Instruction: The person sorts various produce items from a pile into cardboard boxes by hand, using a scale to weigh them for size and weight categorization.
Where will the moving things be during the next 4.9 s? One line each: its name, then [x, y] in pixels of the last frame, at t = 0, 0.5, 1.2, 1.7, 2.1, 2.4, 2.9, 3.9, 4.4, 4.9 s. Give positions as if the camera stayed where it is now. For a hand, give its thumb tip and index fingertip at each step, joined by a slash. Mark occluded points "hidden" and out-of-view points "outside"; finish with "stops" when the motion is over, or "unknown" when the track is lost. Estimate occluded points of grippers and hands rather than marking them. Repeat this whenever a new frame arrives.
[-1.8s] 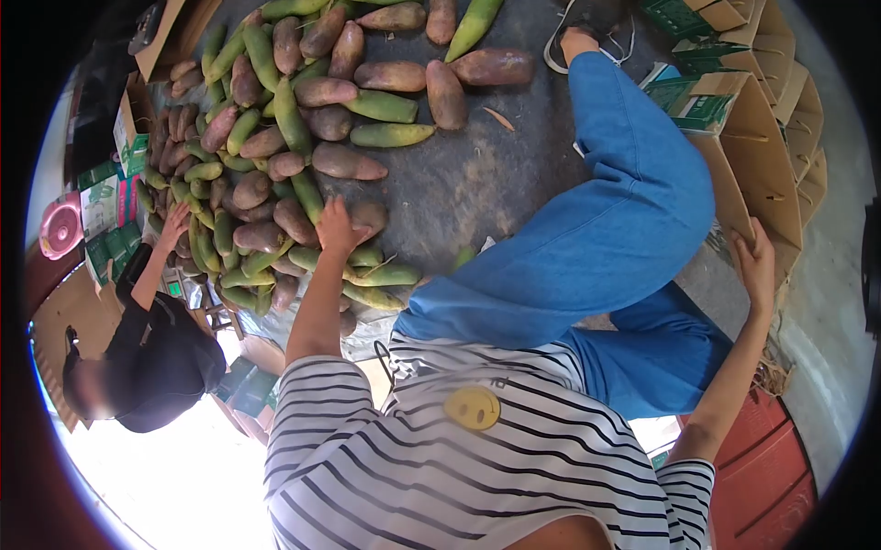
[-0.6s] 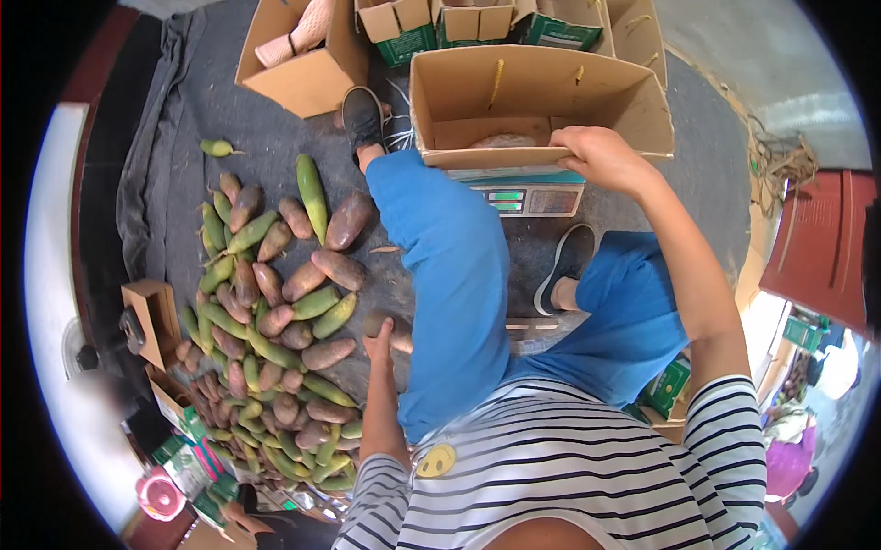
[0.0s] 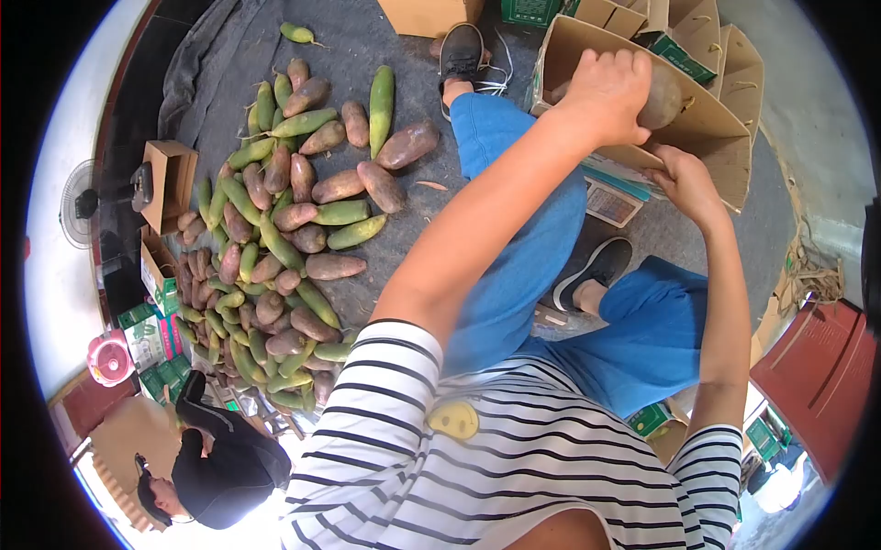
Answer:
dark brown oblong fruit: [657, 99] [582, 103] stops
green oblong fruit: hidden hidden [341, 353] [363, 291] [575, 87] [634, 127] stops
pinkish-brown oblong fruit: [295, 216] [295, 216] [295, 216] [295, 216] [295, 216] [295, 216] [295, 216] [295, 216] [289, 215] [332, 225]
left hand: [639, 128]/[632, 66] [399, 201]/[391, 183] [353, 337]/[361, 348] [355, 287]/[371, 290] [549, 141]/[534, 79] [483, 152]/[462, 126] [336, 284]/[322, 277] [362, 271]/[349, 256] [306, 213]/[305, 198] [354, 241]/[356, 224]

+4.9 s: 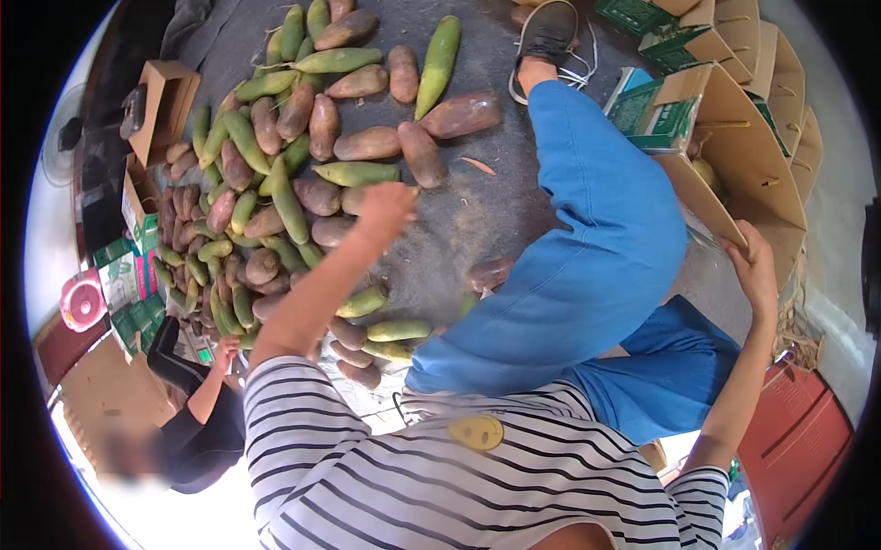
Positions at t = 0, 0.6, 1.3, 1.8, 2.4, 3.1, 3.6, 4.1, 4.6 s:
pinkish-brown oblong fruit: [369, 201] [527, 218] [527, 218] hidden hidden [529, 222] [522, 228] [400, 114] [726, 185]
purple-brown oblong fruit: [336, 231] [347, 232] [352, 230] [425, 219] [710, 194] stops
left hand: [383, 216]/[388, 196] [354, 224]/[356, 239] [365, 214]/[373, 226] [434, 258]/[437, 248] [658, 129]/[648, 95] [468, 219]/[458, 205] [489, 206]/[478, 191] [466, 185]/[430, 156] [756, 222]/[785, 179]
right hand: [726, 241]/[729, 229] [728, 241]/[730, 228] [727, 242]/[729, 228] [731, 248]/[735, 234] [729, 254]/[734, 241] [727, 245]/[736, 232] [731, 247]/[738, 239] [741, 264]/[746, 245] [742, 265]/[741, 237]

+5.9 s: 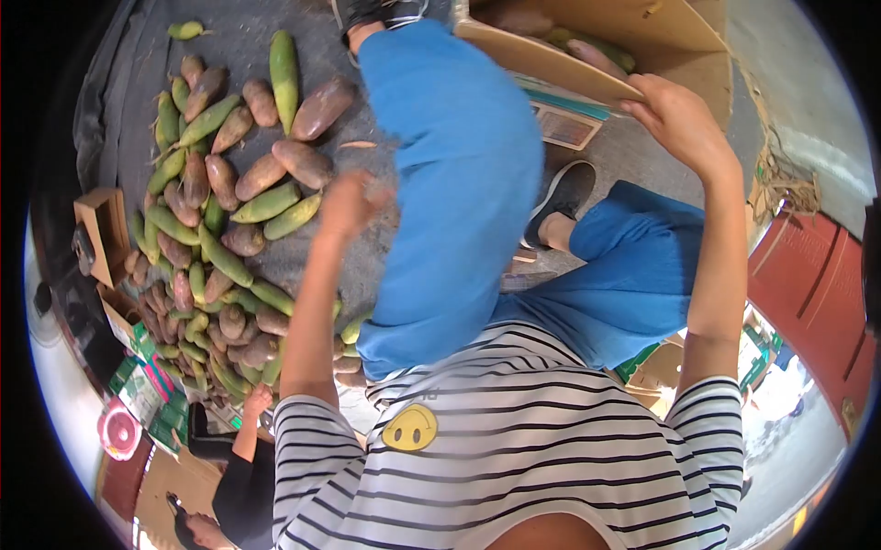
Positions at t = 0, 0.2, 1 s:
dark reddish oblong fruit: [414, 233] [410, 235] [289, 158]
left hand: [379, 190]/[365, 176] [409, 242]/[401, 226] [304, 199]/[269, 179]

